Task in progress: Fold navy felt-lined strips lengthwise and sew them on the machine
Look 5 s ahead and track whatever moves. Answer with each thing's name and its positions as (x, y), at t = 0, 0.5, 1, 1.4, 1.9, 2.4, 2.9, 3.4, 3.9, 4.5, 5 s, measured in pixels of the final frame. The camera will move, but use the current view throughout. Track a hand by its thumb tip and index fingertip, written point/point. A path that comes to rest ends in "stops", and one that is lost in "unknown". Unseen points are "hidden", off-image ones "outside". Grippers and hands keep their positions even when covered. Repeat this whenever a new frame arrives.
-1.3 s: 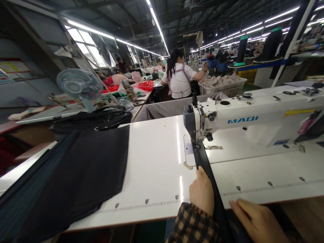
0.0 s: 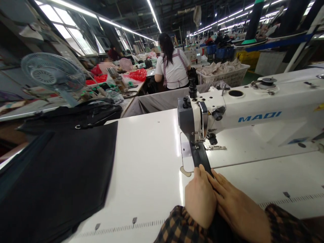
navy felt-lined fabric strip: (218, 219) (209, 199) (207, 196) (206, 204) (209, 206) (209, 192) (205, 188) (204, 177) (201, 164) (201, 160) (201, 159)
left hand: (203, 181)/(202, 166) (200, 165)/(200, 155) (200, 163)/(198, 153) (201, 168)/(201, 158) (201, 183)/(201, 168) (200, 181)/(205, 174) (200, 180)/(203, 164) (200, 175)/(203, 160) (202, 175)/(202, 160) (200, 179)/(203, 178) (196, 179)/(202, 172)
right hand: (218, 200)/(203, 184) (210, 196)/(200, 180) (209, 189)/(199, 173) (207, 193)/(200, 175) (212, 206)/(205, 185) (219, 191)/(209, 178) (211, 185)/(202, 169) (210, 181)/(201, 166) (208, 176)/(200, 163) (213, 176)/(206, 176) (209, 177)/(204, 177)

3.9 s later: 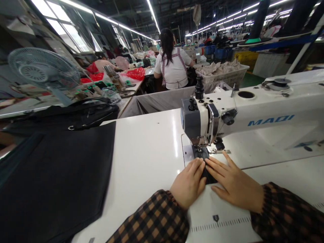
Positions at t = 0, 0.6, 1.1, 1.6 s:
navy felt-lined fabric strip: (206, 169) (206, 164) (205, 163) (201, 156)
left hand: (207, 181)/(207, 164) (205, 185)/(208, 184) (200, 186)/(207, 177) (200, 173)/(204, 168)
right hand: (214, 182)/(205, 168) (219, 182)/(211, 181) (215, 183)/(209, 183) (209, 170)/(205, 170)

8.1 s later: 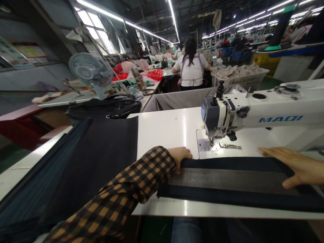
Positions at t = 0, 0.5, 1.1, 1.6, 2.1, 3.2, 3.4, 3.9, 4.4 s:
navy felt-lined fabric strip: (238, 181) (239, 190) (223, 208) (226, 191) (222, 190) (226, 196) (231, 197) (225, 185) (224, 181)
left hand: (191, 168)/(191, 163) (182, 185)/(189, 173) (219, 185)/(222, 175) (220, 186)/(225, 173) (211, 170)/(209, 159) (218, 167)/(218, 157) (217, 170)/(217, 157) (216, 165)/(214, 151) (215, 161)/(213, 149)
right hand: (285, 183)/(266, 154) (292, 199)/(275, 187) (228, 190)/(224, 186) (220, 155)/(216, 153) (222, 169)/(216, 158) (226, 178)/(219, 161) (228, 177)/(219, 161) (224, 167)/(214, 153) (221, 163)/(213, 150)

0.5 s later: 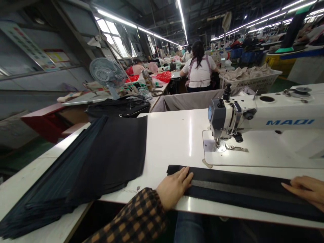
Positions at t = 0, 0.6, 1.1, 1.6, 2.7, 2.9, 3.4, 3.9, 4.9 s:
navy felt-lined fabric strip: (243, 190) (227, 205) (231, 190) (226, 189) (229, 195) (234, 196) (229, 184) (228, 180) (231, 184)
left hand: (187, 181)/(194, 171) (223, 183)/(226, 175) (224, 185)/(230, 173) (216, 168)/(214, 158) (223, 167)/(224, 157) (222, 170)/(223, 157) (221, 164)/(220, 151) (220, 161)/(218, 149) (220, 156)/(221, 152)
right hand: (300, 204)/(283, 191) (232, 189)/(228, 185) (225, 155)/(222, 153) (227, 169)/(221, 157) (230, 177)/(224, 161) (232, 176)/(224, 160) (229, 167)/(219, 153) (227, 163)/(219, 149) (229, 163)/(219, 149)

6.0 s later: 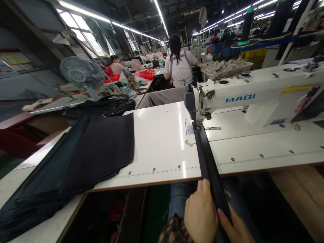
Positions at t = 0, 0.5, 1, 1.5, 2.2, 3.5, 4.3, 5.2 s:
navy felt-lined fabric strip: (216, 189) (212, 172) (209, 167) (214, 190) (215, 185) (210, 169) (205, 160) (202, 157)
left hand: (208, 195)/(210, 190) (200, 153)/(199, 146) (200, 157)/(200, 152) (208, 194)/(211, 198) (205, 167)/(202, 155) (200, 154)/(198, 147) (199, 148)/(202, 144) (197, 148)/(199, 137)
right hand: (220, 213)/(217, 191) (223, 180)/(221, 187) (211, 155)/(206, 144) (226, 204)/(221, 195) (222, 207)/(216, 194) unknown

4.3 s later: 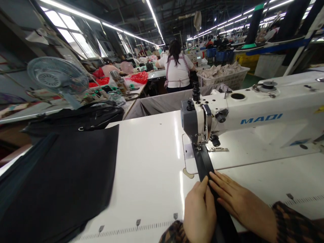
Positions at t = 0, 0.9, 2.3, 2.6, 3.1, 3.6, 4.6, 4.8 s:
navy felt-lined fabric strip: (219, 209) (213, 202) (212, 202) (208, 195) (207, 193) (206, 181) (205, 172) (208, 171)
left hand: (209, 190)/(211, 178) (204, 184)/(206, 167) (202, 178)/(208, 170) (200, 176)/(205, 162) (200, 173)/(204, 157) (199, 173)/(202, 156) (209, 193)/(207, 164) (202, 187)/(206, 166)
right hand: (220, 199)/(209, 182) (214, 188)/(206, 171) (212, 185)/(206, 167) (211, 187)/(205, 167) (207, 181)/(202, 164) (209, 176)/(200, 161) (212, 193)/(203, 172) (215, 191)/(203, 172)

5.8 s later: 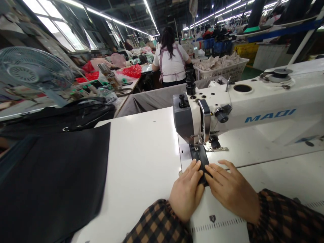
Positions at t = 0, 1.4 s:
left hand: (197, 184)/(204, 173) (202, 178)/(203, 175)

